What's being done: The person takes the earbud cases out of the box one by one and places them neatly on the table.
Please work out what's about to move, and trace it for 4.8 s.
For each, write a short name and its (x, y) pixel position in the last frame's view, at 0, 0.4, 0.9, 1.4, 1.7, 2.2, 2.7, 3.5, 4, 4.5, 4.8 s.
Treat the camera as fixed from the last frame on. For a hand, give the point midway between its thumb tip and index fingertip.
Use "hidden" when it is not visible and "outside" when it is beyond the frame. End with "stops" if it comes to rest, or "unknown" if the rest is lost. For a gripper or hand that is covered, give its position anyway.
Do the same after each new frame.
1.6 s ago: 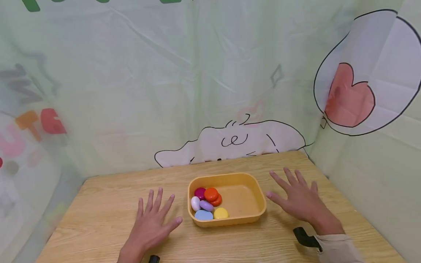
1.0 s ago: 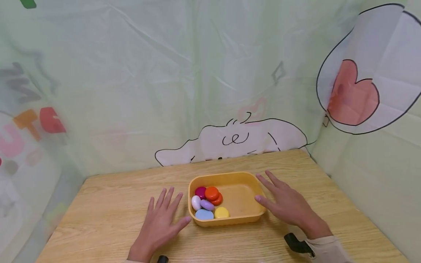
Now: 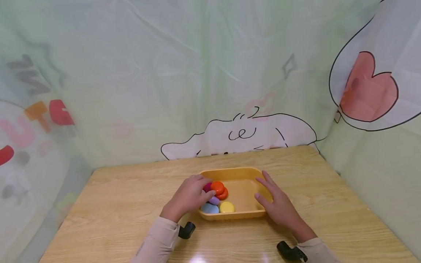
orange round earbud case: (217, 188) (217, 188) (217, 188) (222, 187) (223, 187) (223, 186) (218, 178) (199, 174) (190, 174) (179, 183) (173, 186)
left hand: (224, 188) (227, 183) (232, 183) (228, 190) (227, 189) (228, 188) (229, 178) (211, 175) (203, 175) (192, 181) (186, 185)

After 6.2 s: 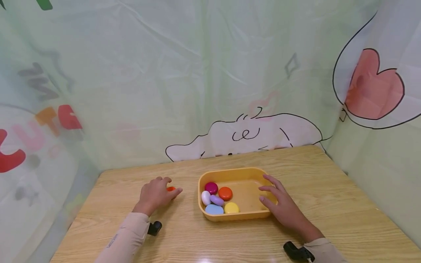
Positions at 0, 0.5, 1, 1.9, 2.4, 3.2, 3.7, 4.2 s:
left hand: (185, 186) (198, 181) (208, 177) (230, 183) (235, 184) (237, 191) (236, 194) (236, 196)

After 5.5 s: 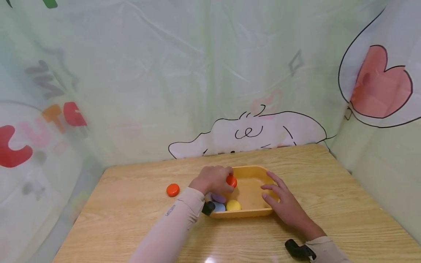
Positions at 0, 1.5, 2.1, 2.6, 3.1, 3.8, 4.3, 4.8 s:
orange round earbud case: (231, 181) (214, 174) (199, 175) (190, 176) (186, 181) (188, 185) stops
left hand: (241, 182) (226, 173) (211, 174) (203, 176) (198, 180) (200, 185) stops

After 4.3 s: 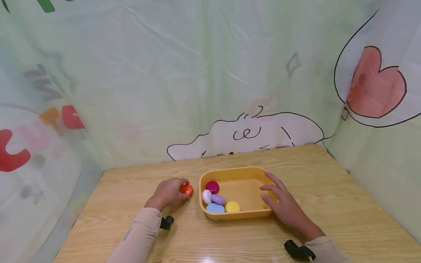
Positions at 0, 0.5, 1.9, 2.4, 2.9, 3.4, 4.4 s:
left hand: (199, 190) (199, 190) (211, 176) (219, 177) (230, 183) (230, 192) (230, 200)

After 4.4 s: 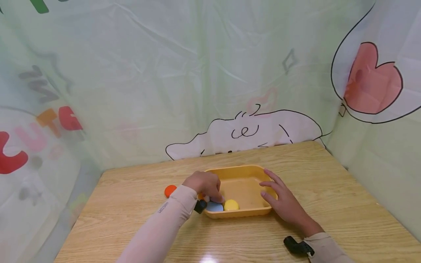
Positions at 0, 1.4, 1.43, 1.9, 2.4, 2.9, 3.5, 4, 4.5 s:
purple earbud case: (217, 199) (222, 187) (222, 187) (219, 184) (214, 182) (201, 185) (189, 192) (175, 198) (171, 202)
left hand: (228, 198) (233, 187) (233, 187) (230, 185) (226, 184) (214, 186) (202, 192) (187, 198) (183, 201)

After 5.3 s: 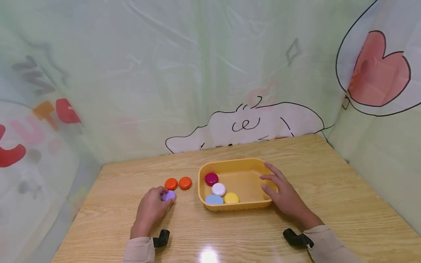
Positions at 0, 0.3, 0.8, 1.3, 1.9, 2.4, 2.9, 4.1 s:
left hand: (180, 196) (181, 188) (197, 183) (210, 181) (224, 180) (228, 181) (232, 182) (229, 189)

